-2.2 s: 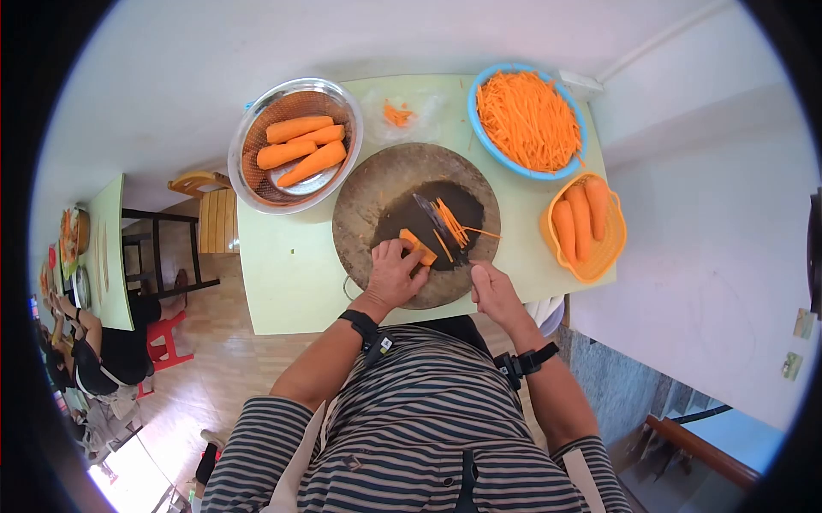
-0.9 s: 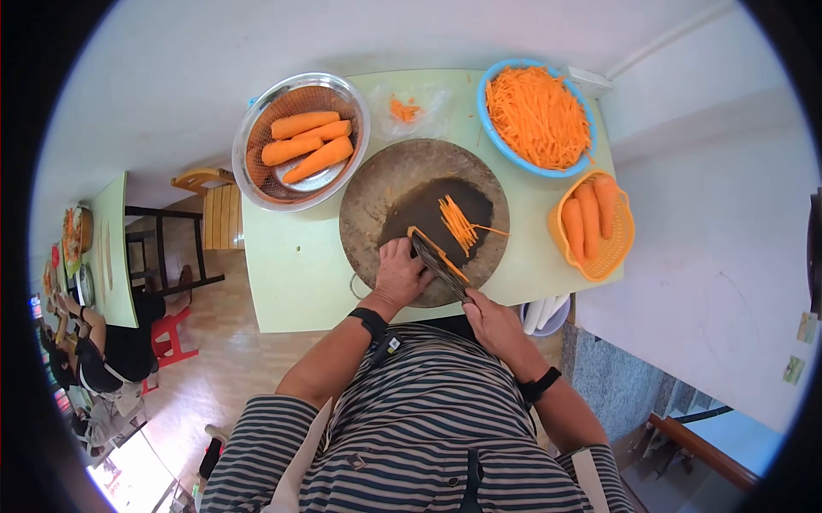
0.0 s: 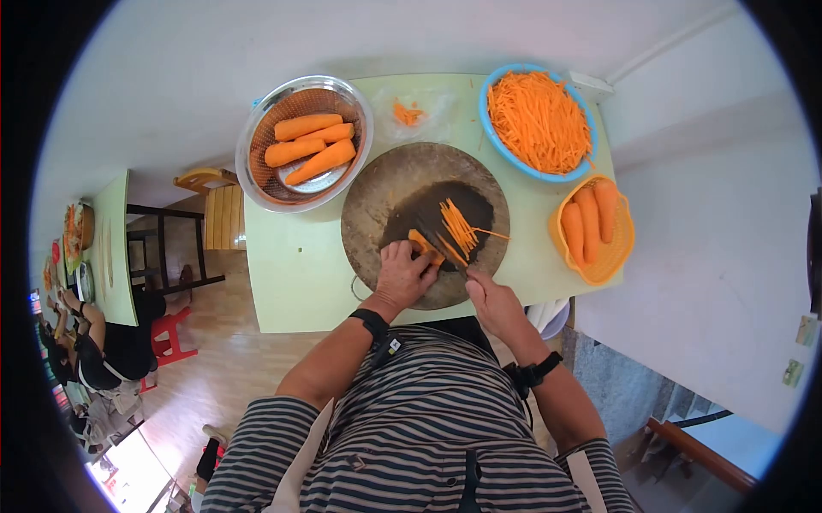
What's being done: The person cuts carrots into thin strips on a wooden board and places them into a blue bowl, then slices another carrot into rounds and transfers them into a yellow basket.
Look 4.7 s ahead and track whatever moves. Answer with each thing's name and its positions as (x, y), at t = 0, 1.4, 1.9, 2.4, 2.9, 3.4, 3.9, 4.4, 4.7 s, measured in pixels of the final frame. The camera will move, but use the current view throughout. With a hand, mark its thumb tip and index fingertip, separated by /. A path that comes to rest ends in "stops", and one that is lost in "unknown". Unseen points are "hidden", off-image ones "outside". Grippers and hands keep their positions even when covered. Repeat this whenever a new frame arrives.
steel cleaver: (441, 246) (426, 251) (433, 256) (415, 239) (435, 261) (435, 229) (433, 258) (438, 247) (436, 260)
right hand: (472, 281)/(472, 273) (455, 287)/(458, 277) (465, 290)/(466, 282) (448, 273)/(451, 264) (465, 296)/(466, 286) (458, 263)/(457, 257) (462, 296)/(464, 286) (466, 282)/(465, 273) (465, 298)/(466, 289)

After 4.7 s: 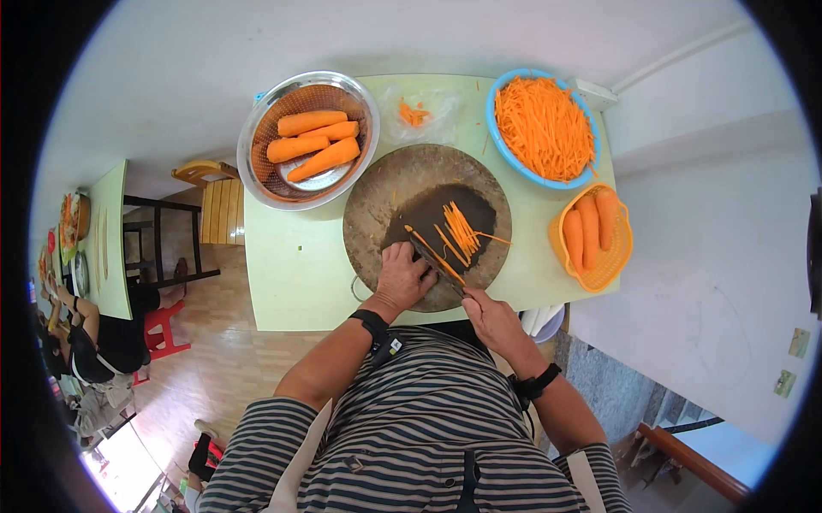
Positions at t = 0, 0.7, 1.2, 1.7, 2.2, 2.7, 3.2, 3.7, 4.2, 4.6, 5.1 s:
steel cleaver: (438, 263) (427, 249) (448, 261) (433, 258) (437, 263) (422, 246) (438, 266) (424, 240) (437, 265) (427, 254) (436, 263)
right hand: (467, 302)/(468, 293) (456, 283)/(455, 277) (471, 294)/(472, 285) (460, 295)/(463, 287) (466, 300)/(466, 291) (451, 282)/(455, 273) (466, 304)/(468, 294) (454, 273)/(453, 268) (465, 304)/(466, 295) (456, 293)/(458, 286) (467, 297)/(466, 289)

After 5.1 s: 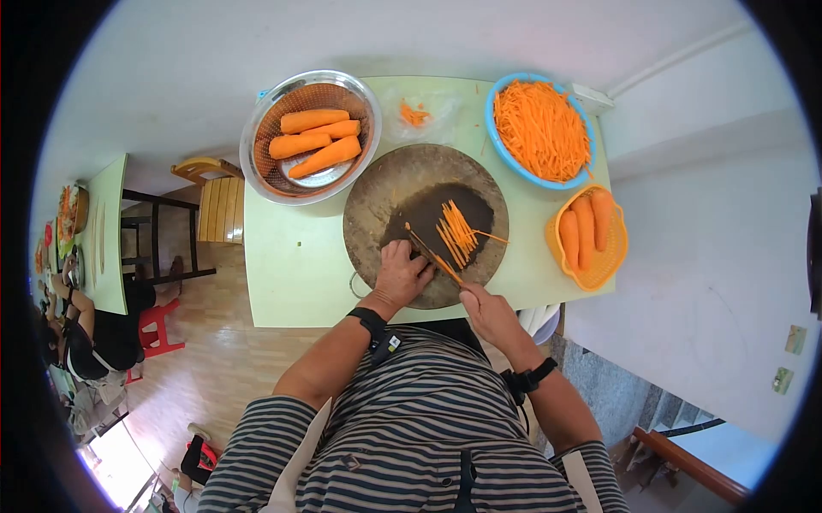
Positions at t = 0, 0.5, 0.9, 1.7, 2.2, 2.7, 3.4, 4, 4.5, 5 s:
steel cleaver: (435, 259) (436, 261) (442, 236) (426, 241) (435, 261) (434, 235) (439, 266) (444, 250) (433, 261) (440, 247)
right hand: (465, 293)/(465, 286) (462, 298)/(464, 291) (465, 268)/(462, 265) (453, 273)/(451, 268) (463, 296)/(463, 292) (457, 267)/(453, 265) (466, 299)/(465, 295) (468, 280)/(463, 277) (459, 291)/(459, 287) (464, 279)/(461, 276)

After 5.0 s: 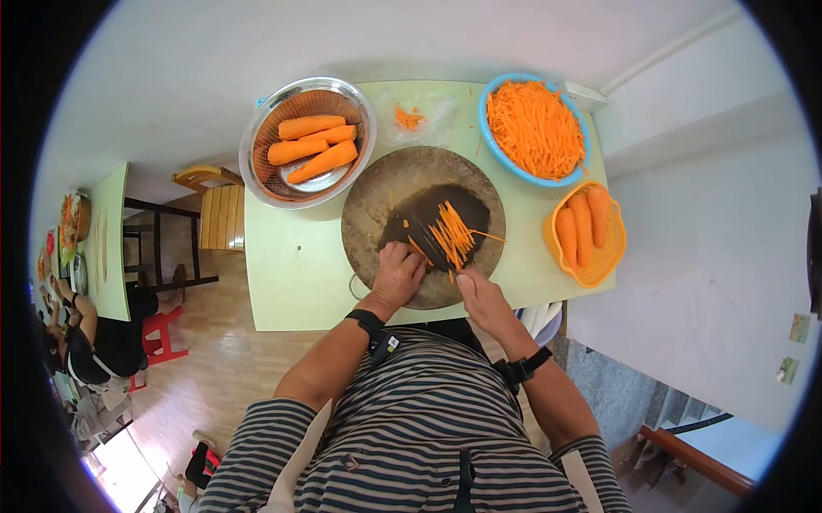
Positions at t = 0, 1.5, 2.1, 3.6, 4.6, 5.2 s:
steel cleaver: (437, 246) (439, 265) (440, 253) (439, 261) (437, 267) (434, 269)
right hand: (461, 277)/(459, 275) (463, 294)/(460, 292) (465, 282)/(460, 285) (467, 289)/(463, 301) (465, 294)/(461, 299) (459, 297)/(459, 292)

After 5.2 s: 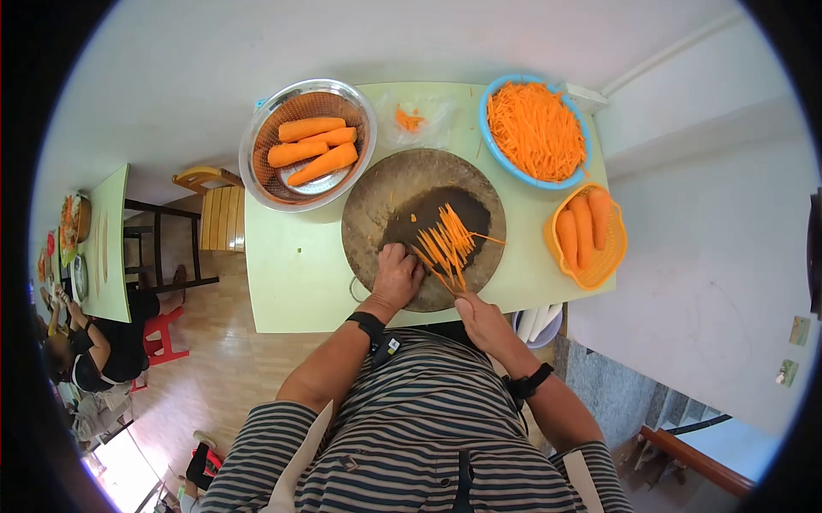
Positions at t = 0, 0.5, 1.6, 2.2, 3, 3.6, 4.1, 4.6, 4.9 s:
steel cleaver: (434, 272) (459, 262) (456, 267) (460, 271) (450, 265) (446, 277) (443, 276) (429, 239) (447, 229)
right hand: (459, 300)/(459, 295) (487, 295)/(475, 307) (484, 297)/(478, 313) (486, 293)/(478, 310) (482, 297)/(475, 310) (471, 308)/(464, 311) (469, 307)/(462, 312) (451, 271)/(447, 277) (470, 260)/(459, 272)

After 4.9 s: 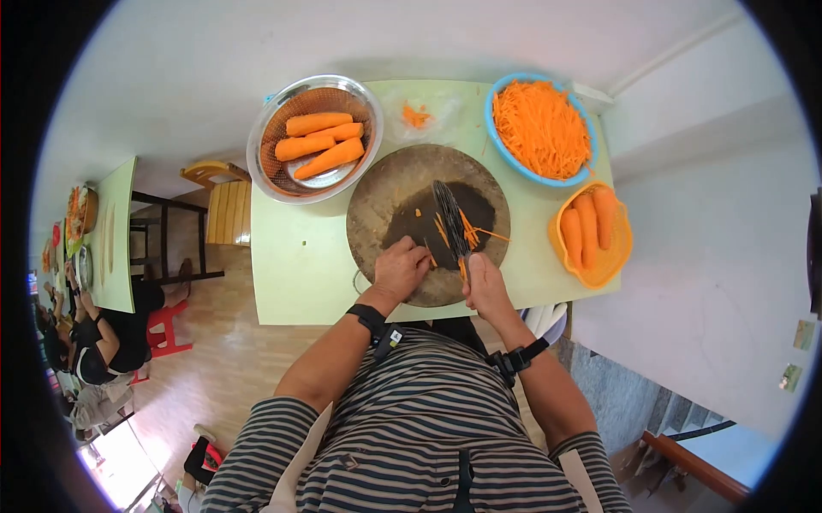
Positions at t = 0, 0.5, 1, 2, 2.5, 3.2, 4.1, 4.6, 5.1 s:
steel cleaver: (451, 223) (472, 228) (464, 237) (482, 229) (496, 252) (515, 251) (515, 250) (492, 259) (513, 243)
left hand: (427, 259)/(428, 254) (428, 230)/(437, 236) (418, 207)/(458, 221) (411, 208)/(440, 223) (432, 228)/(436, 224) (462, 282)/(471, 271) (444, 235)/(444, 234) (434, 232)/(430, 232) (438, 249)/(429, 227)
right hand: (474, 254)/(462, 267) (509, 258)/(477, 268) (503, 260)/(470, 276) (511, 263)/(488, 273) (498, 281)/(502, 269) (517, 289)/(527, 278) (521, 291)/(518, 289) (501, 298)/(503, 289) (532, 275)/(519, 279)

